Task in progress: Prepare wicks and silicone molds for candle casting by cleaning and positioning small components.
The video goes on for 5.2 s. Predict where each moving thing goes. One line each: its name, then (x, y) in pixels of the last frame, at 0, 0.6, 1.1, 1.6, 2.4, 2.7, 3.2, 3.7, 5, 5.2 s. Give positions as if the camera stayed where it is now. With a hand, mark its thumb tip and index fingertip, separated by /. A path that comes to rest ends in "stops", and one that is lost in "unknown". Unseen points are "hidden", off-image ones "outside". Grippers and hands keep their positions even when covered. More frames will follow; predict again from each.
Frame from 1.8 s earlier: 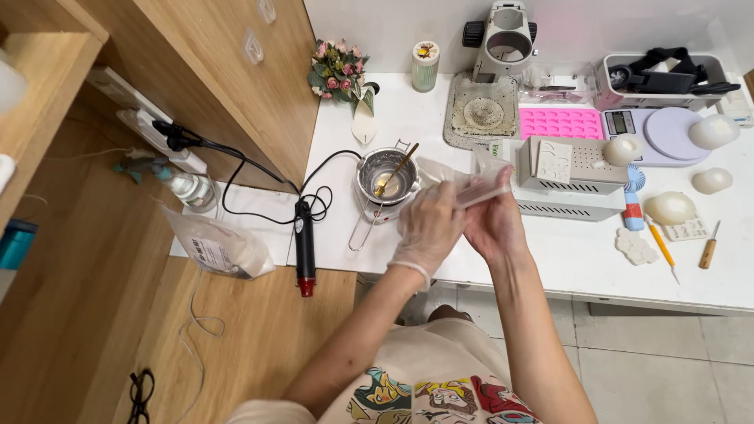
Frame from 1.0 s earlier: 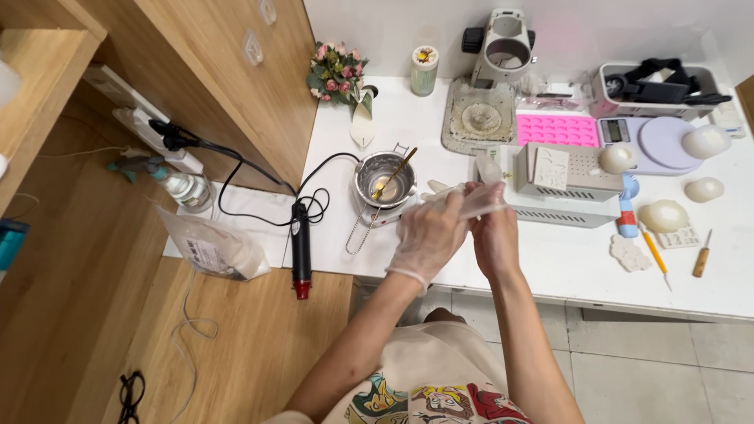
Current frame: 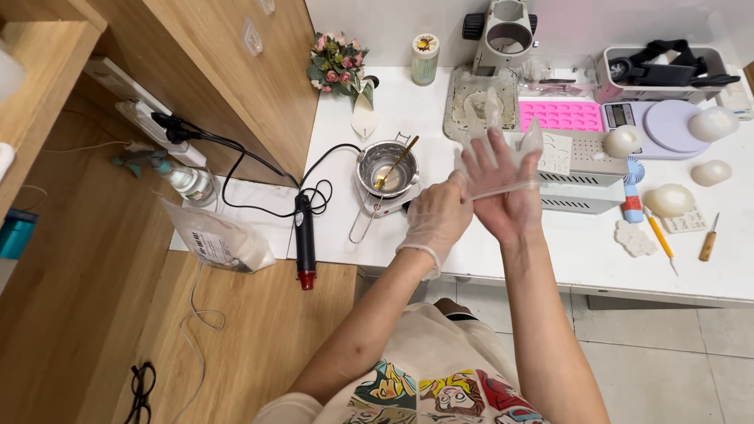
left hand: (469, 199)/(462, 191) (490, 217)/(489, 204) (485, 226)/(480, 220) (484, 185)/(484, 185) (498, 194)/(487, 197) (495, 209)/(496, 182) (462, 203)/(460, 196) (535, 225)/(531, 226) (474, 193)/(472, 174) (485, 211)/(484, 213)
right hand: (540, 151)/(488, 131) (562, 150)/(507, 118) (549, 152)/(491, 126) (468, 161)/(447, 171) (458, 163)/(451, 139) (456, 154)/(442, 145) (425, 172)/(431, 174) (560, 128)/(517, 100) (575, 130)/(531, 95) (599, 139)/(542, 85)

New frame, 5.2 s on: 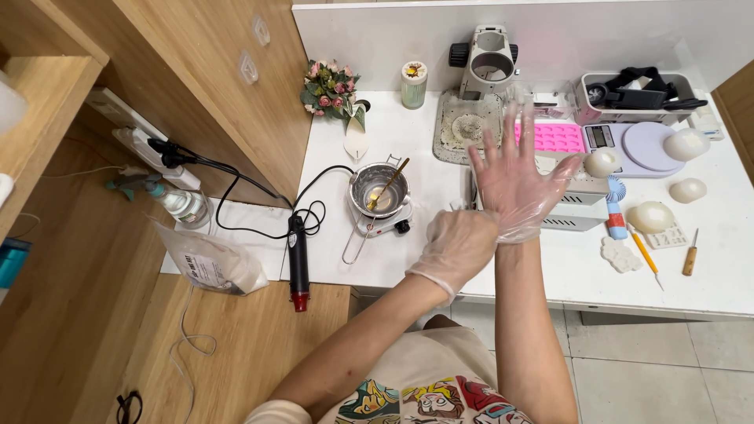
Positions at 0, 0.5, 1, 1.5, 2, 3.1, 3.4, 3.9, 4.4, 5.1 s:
white rectangular silicone mold: (538, 171) (538, 171) (538, 171) (538, 171) (538, 171) (568, 150) (578, 153) (563, 157) (527, 171) hidden
small white wax piece: hidden hidden hidden hidden hidden hidden (591, 122) (612, 132) (606, 145) (630, 135)
left hand: (482, 227)/(481, 228) (477, 214)/(476, 188) (530, 254)/(524, 255) (489, 217)/(493, 206) (600, 187)/(586, 183) (567, 143)/(559, 143) (584, 139)/(580, 135) (563, 142)/(558, 141) (522, 153)/(514, 149) (631, 127)/(626, 134)
right hand: (587, 157)/(531, 107) (474, 167)/(463, 155) (466, 172)/(446, 181) (445, 185)/(451, 190) (556, 140)/(553, 133) (584, 143)/(594, 118) (590, 144)/(592, 120) (619, 135)/(609, 140) (615, 147)/(603, 149) (636, 140)/(626, 149)

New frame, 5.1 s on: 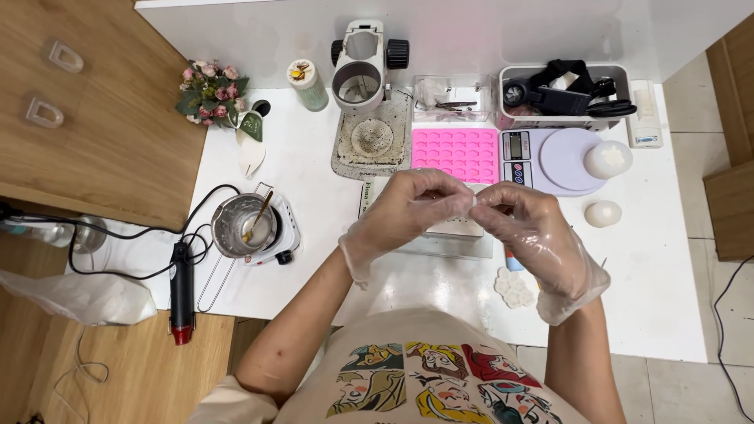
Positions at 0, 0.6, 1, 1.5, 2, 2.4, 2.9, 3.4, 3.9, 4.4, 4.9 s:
small white wax piece: (474, 201) (412, 216) (319, 236) (246, 238) (242, 232) (242, 227) (234, 221) (249, 225) (254, 233) (235, 232) (228, 232)
left hand: (464, 199)/(472, 199) (395, 212)/(407, 215) (302, 235)/(315, 237) (231, 237)/(246, 231) (227, 228)/(241, 230) (230, 228)/(245, 226) (223, 227)/(236, 221) (252, 231)/(258, 226) (228, 230)/(251, 222) (222, 230)/(234, 223) (219, 230)/(235, 222)
right hand: (478, 210)/(476, 214) (424, 214)/(423, 216) (336, 234)/(332, 238) (250, 240)/(259, 239) (244, 235)/(247, 235) (242, 226)/(248, 232) (237, 223)/(240, 232) (250, 224)/(254, 230) (264, 233)/(267, 238) (236, 245)/(239, 237) (230, 240)/(220, 227)

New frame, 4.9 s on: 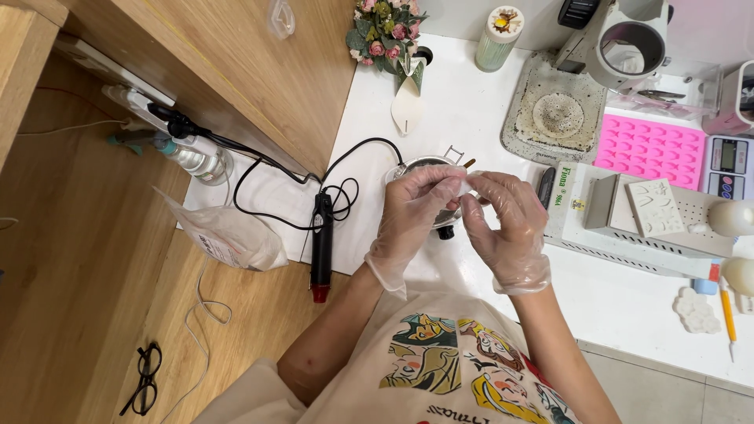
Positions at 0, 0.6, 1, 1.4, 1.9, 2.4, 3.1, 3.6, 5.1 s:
white rectangular silicone mold: (656, 208) (656, 208) (656, 208) (656, 208) (656, 208) (656, 208) (647, 203) (617, 215) (583, 253)
small white wax piece: (464, 186) (471, 189) (466, 183) (463, 183) (463, 193) (569, 225) (682, 234) (706, 229) (706, 229)
left hand: (455, 182)/(463, 176) (462, 188)/(471, 183) (458, 188)/(456, 165) (450, 185)/(454, 175) (460, 200)/(465, 183) (530, 231)/(534, 217) (625, 240)/(635, 161) (628, 212)/(612, 180) (586, 225)/(585, 227)
right hand: (468, 196)/(474, 180) (472, 195)/(480, 183) (477, 194)/(484, 180) (480, 197)/(482, 183) (471, 195)/(467, 196) (568, 233)/(557, 232) (678, 236)/(689, 254) (695, 244)/(698, 233) (647, 247)/(650, 226)

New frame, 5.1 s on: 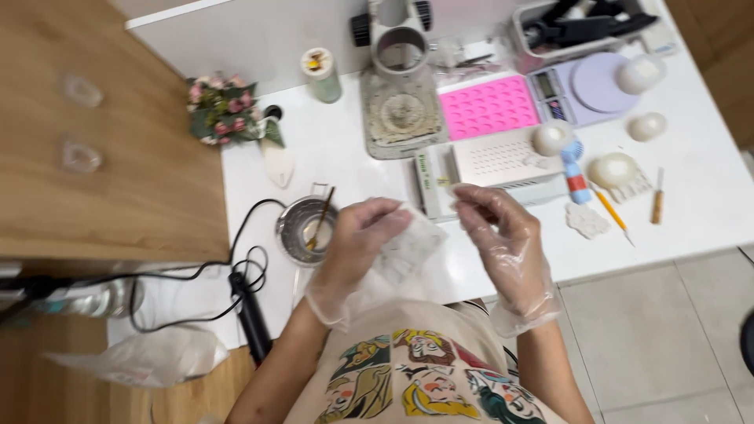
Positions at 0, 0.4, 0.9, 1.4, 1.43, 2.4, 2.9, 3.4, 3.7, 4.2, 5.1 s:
white rectangular silicone mold: (409, 245) (394, 237) (377, 233) (360, 259) (358, 258) (346, 261) (327, 264) (316, 270) (316, 272) (317, 272) (322, 257)
yellow sculpting tool with white tips: (610, 210) (610, 210) (615, 208) (406, 223) (404, 222) (379, 218) (370, 216) (362, 219) (357, 223) (352, 244) (372, 209)
left hand: (407, 219)/(415, 217) (383, 214)/(391, 207) (370, 220)/(376, 199) (356, 232)/(368, 219) (354, 233)/(366, 219) (343, 227)/(359, 221) (325, 230)/(341, 229) (314, 235)/(331, 232) (315, 237)/(331, 234) (315, 237)/(330, 233) (316, 228)/(330, 228)
right hand: (461, 213)/(458, 194) (608, 225)/(615, 216) (613, 240)/(628, 235) (403, 219)/(404, 211) (402, 219)/(403, 211) (383, 218)/(387, 211) (376, 209)/(380, 201) (364, 213)/(367, 205) (359, 218)/(363, 211) (351, 237)/(356, 230) (388, 192)/(375, 192)

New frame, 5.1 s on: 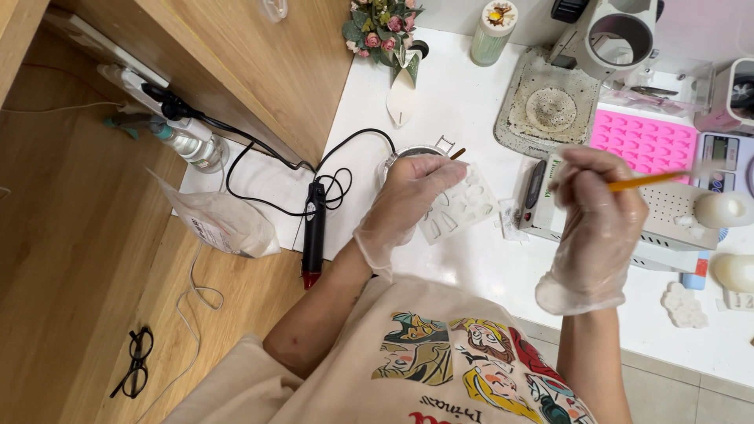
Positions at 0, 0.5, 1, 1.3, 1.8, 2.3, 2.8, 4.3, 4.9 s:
white rectangular silicone mold: (456, 205) (486, 209) (497, 213) (488, 213) (492, 210) (602, 218) (631, 201) stops
yellow sculpting tool with white tips: (630, 183) (549, 200) (578, 199) (561, 203) (538, 202) (726, 264) outside (499, 213) (508, 184)
left hand: (463, 174)/(471, 181) (494, 180)/(502, 175) (502, 180)/(507, 178) (494, 178)/(500, 173) (504, 184)/(507, 157) (627, 203)/(633, 188) (639, 185)/(641, 161) (454, 181)/(463, 184) (446, 175)/(446, 176)
right hand: (582, 176)/(567, 169) (516, 183)/(516, 178) (529, 185)/(524, 183) (517, 190)/(518, 181) (510, 199)/(516, 182) (678, 233)/(679, 232) (715, 245)/(711, 240) (467, 184)/(469, 174) (472, 181)/(472, 176)

